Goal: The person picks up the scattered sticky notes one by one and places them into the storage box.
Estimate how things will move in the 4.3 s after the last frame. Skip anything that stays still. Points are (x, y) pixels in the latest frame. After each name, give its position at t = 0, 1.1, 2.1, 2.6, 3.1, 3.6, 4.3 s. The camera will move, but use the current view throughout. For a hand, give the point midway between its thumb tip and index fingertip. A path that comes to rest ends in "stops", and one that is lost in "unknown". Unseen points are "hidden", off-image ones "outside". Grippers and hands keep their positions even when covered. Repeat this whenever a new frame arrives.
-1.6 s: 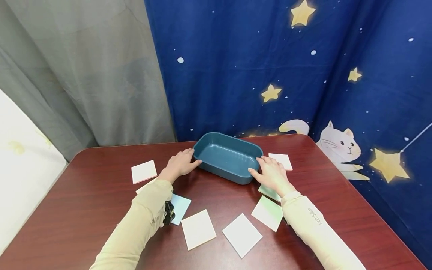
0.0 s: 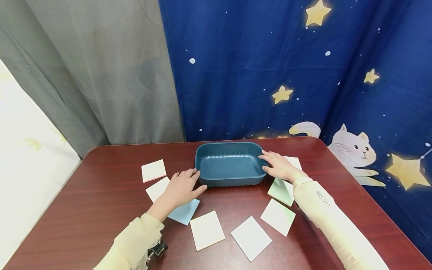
left hand: (198, 181) (197, 190) (199, 175) stops

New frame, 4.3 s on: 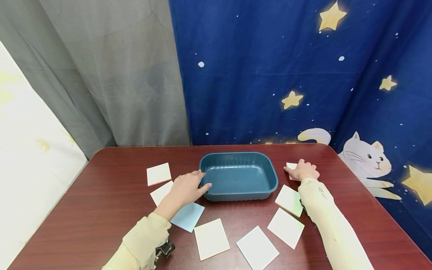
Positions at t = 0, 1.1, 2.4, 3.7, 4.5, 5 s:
pink sticky note pad: (297, 172) (296, 174) (296, 174) (296, 162) (282, 154) (268, 156)
right hand: (291, 166) (289, 165) (290, 165) (294, 149) (281, 139) (265, 143)

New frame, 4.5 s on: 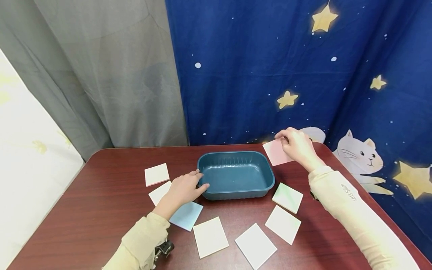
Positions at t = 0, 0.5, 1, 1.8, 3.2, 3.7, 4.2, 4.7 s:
pink sticky note pad: (278, 151) (265, 154) (250, 165) (245, 173) (249, 177) stops
right hand: (277, 138) (261, 141) (247, 151) (242, 160) (250, 167) (250, 167) (254, 163) (267, 160)

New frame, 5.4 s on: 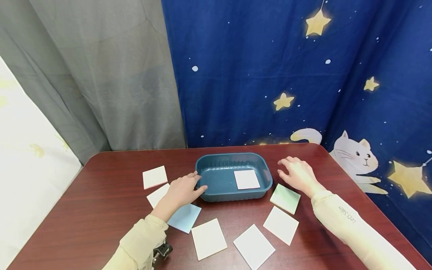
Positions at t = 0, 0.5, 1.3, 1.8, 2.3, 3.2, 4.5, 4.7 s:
right hand: (276, 168) (276, 181) (276, 190) (275, 194) (275, 196) (278, 196) stops

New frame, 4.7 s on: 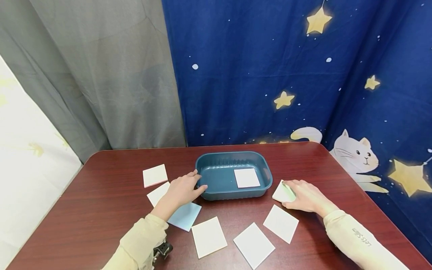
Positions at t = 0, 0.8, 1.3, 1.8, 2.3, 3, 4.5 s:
pale green sticky note pad: (286, 194) (292, 178) (292, 167) (285, 159) (274, 156) (259, 162) (249, 177)
right hand: (280, 193) (288, 178) (287, 167) (280, 159) (268, 156) (252, 163) (241, 179)

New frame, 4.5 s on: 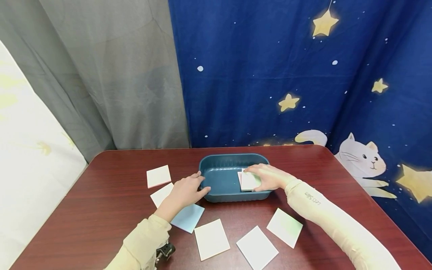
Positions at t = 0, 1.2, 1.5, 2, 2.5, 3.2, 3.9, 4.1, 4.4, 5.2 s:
right hand: (245, 182) (243, 181) (243, 182) (245, 176) (252, 171) (261, 173) (270, 177) (272, 180) (275, 184) (283, 196)

